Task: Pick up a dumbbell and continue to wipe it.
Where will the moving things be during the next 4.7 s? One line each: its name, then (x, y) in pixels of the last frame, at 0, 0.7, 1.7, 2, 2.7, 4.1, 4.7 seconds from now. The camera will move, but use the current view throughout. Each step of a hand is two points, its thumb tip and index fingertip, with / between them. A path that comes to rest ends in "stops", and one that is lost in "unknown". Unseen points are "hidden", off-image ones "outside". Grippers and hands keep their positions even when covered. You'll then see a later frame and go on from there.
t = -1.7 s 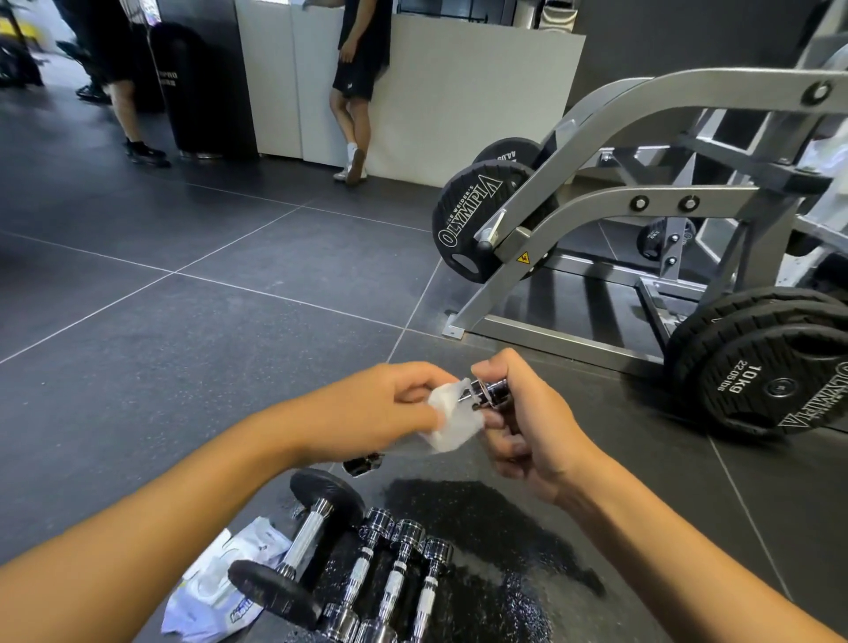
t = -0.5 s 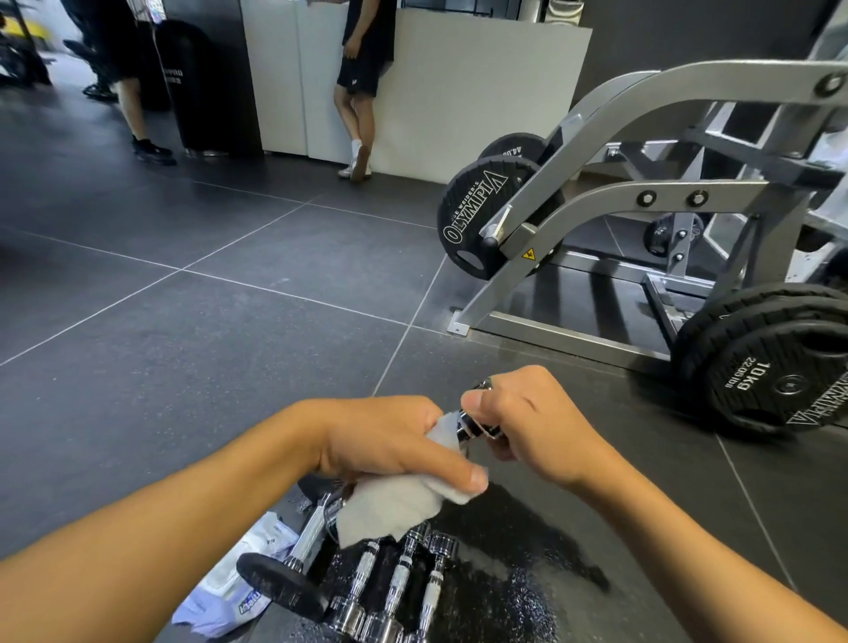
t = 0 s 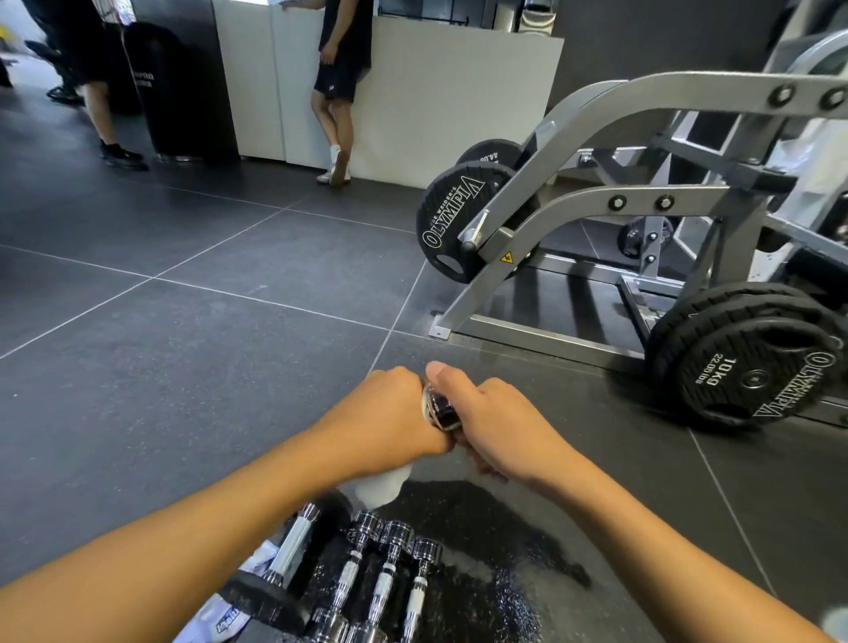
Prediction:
small chrome dumbbell: (427, 414) (403, 387) (429, 343) (431, 347) (408, 396) (384, 440) (408, 429)
white wet wipe: (384, 480) (417, 385) (399, 366) (375, 348) (365, 344) (436, 419) (407, 431)
left hand: (447, 433)/(414, 429) (438, 324)/(427, 342) (393, 347)/(427, 322) (350, 317)/(395, 305) (361, 299)/(398, 319) (423, 410)/(434, 387) (405, 454)/(400, 428)
right hand: (431, 365)/(467, 450) (390, 503)/(397, 490) (423, 430)/(461, 427) (427, 430)/(461, 430) (444, 483)/(466, 470) (447, 479)/(460, 456) (448, 466)/(458, 449)

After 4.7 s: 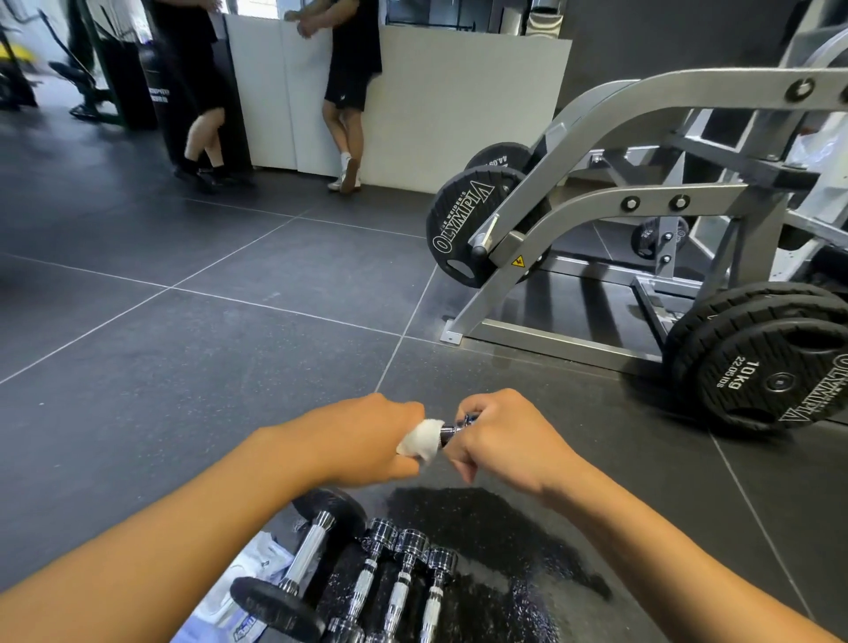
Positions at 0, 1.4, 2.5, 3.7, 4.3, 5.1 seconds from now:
small chrome dumbbell: (421, 439) (438, 420) (430, 396) (422, 383) (471, 445) (485, 429)
white wet wipe: (420, 441) (417, 423) (382, 396) (434, 377) (467, 487) (480, 449)
left hand: (419, 464)/(413, 438) (444, 386)/(402, 418) (370, 336)/(382, 353) (453, 377)/(460, 384) (489, 480)/(485, 474) (496, 439)/(483, 443)
right hand: (463, 478)/(473, 460) (498, 460)/(505, 436) (480, 449)/(502, 418) (423, 462)/(418, 443) (488, 350)/(431, 373) (508, 348)/(458, 367)

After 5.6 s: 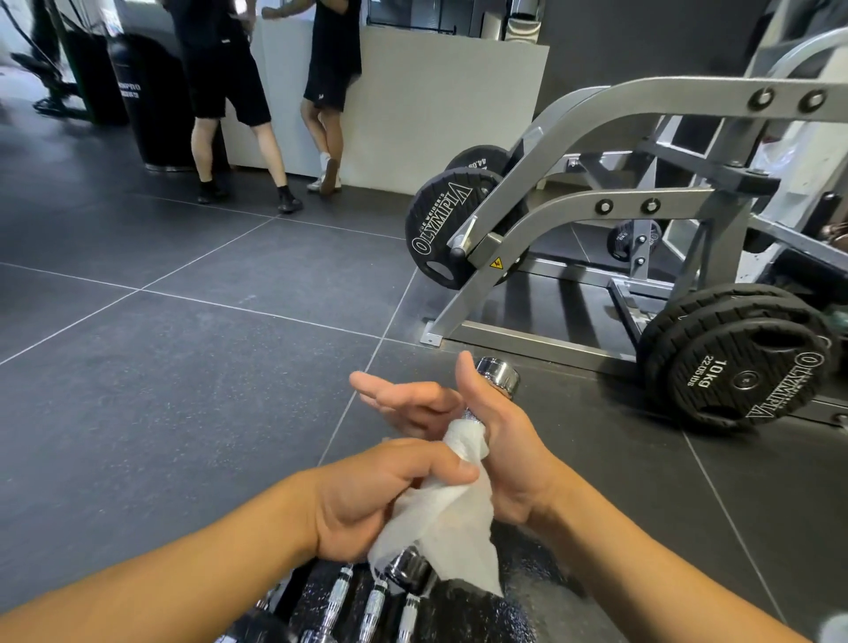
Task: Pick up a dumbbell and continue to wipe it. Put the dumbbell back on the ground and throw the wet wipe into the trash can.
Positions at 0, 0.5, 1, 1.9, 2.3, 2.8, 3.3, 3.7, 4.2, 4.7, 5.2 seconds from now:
small chrome dumbbell: (450, 471) (447, 437) (464, 438) (466, 400) (446, 439) (410, 423) (400, 424) (410, 429) (449, 434) (471, 546) (444, 624)
white wet wipe: (444, 517) (449, 437) (456, 495) (414, 442) (444, 477) (420, 418) (394, 390) (376, 386) (356, 414) (381, 455) (366, 469)
left hand: (474, 492)/(496, 499) (453, 451)/(442, 443) (479, 481)/(485, 491) (416, 398)/(436, 440) (460, 402)/(481, 409) (445, 413)/(440, 414) (413, 385)/(411, 378) (398, 350)/(396, 351) (345, 366)/(370, 381) (380, 404)/(399, 425) (368, 418)/(387, 438)
right hand: (447, 357)/(372, 400) (460, 351)/(404, 374) (484, 333)/(415, 352) (491, 333)/(434, 349) (442, 347)/(397, 378) (448, 379)/(400, 465) (391, 517)/(381, 502) (406, 489)/(428, 518) (436, 472)/(445, 490) (462, 572)/(458, 603) outside

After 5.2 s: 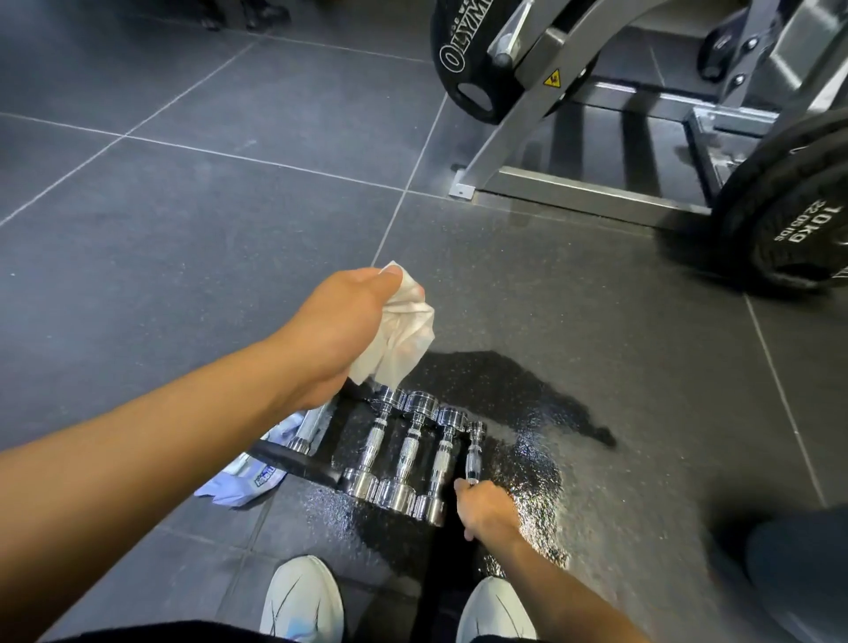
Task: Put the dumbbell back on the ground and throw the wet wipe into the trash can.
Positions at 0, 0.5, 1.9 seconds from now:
small chrome dumbbell: (474, 464) (468, 471) (572, 598)
white wet wipe: (398, 331) (416, 331) outside
left hand: (396, 271)/(422, 295) (415, 272)/(440, 296) (800, 332)/(830, 331)
right hand: (468, 488)/(466, 516) (459, 482)/(474, 500) outside

